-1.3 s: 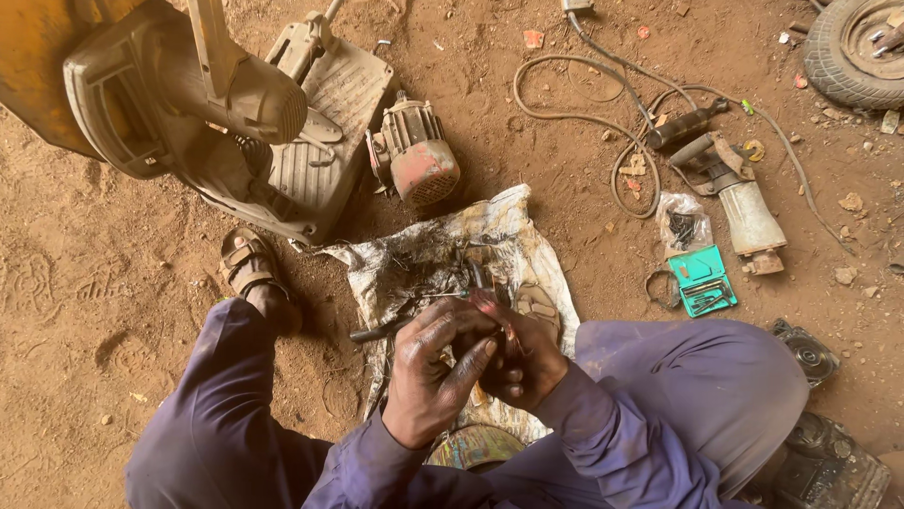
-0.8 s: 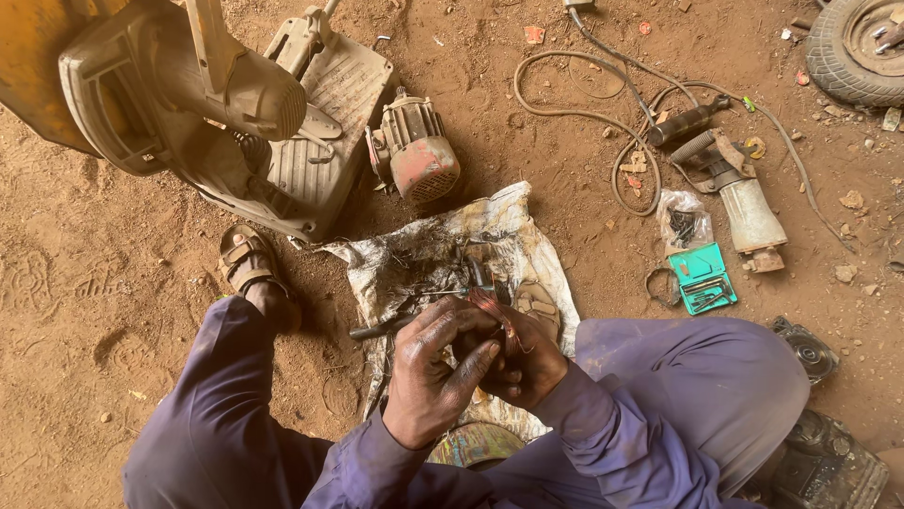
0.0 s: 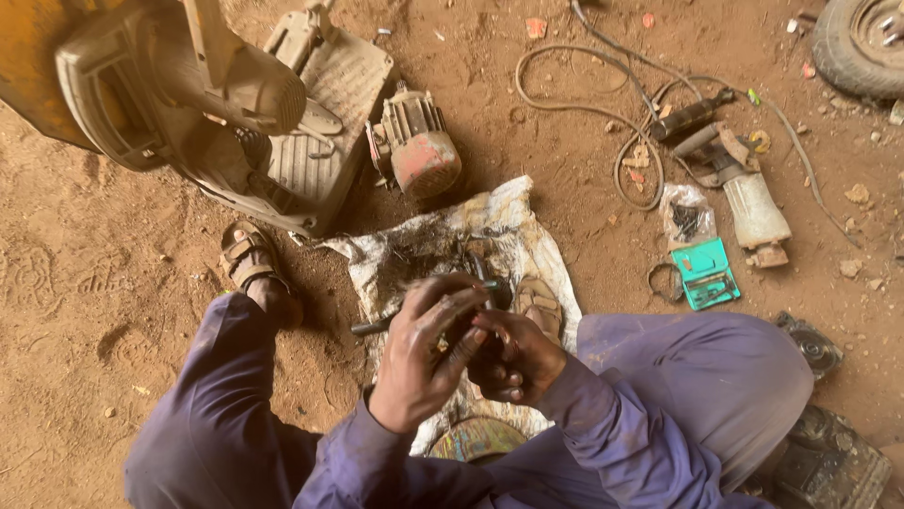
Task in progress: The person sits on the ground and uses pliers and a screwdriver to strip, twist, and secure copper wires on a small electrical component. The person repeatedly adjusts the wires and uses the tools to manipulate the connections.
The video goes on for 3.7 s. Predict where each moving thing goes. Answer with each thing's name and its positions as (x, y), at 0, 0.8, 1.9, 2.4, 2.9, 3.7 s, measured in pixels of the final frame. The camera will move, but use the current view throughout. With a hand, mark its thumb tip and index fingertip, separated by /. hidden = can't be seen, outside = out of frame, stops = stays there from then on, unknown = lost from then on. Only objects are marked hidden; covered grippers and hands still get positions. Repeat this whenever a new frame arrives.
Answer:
copper wire coil component (stator): (463, 327) (386, 307) (385, 298) (391, 293) stops
red-handled pliers: hidden (469, 348) (486, 355) (480, 355) stops
left hand: (483, 329)/(481, 299) (399, 308)/(389, 293) (398, 331)/(413, 318) (403, 337)/(419, 313) (404, 323)/(418, 315) (413, 328)/(427, 315)
right hand: (481, 307)/(480, 344) (452, 349)/(458, 349) (500, 406)/(485, 357) (495, 403)/(488, 373) (485, 388)/(498, 396) (486, 388)/(491, 378)

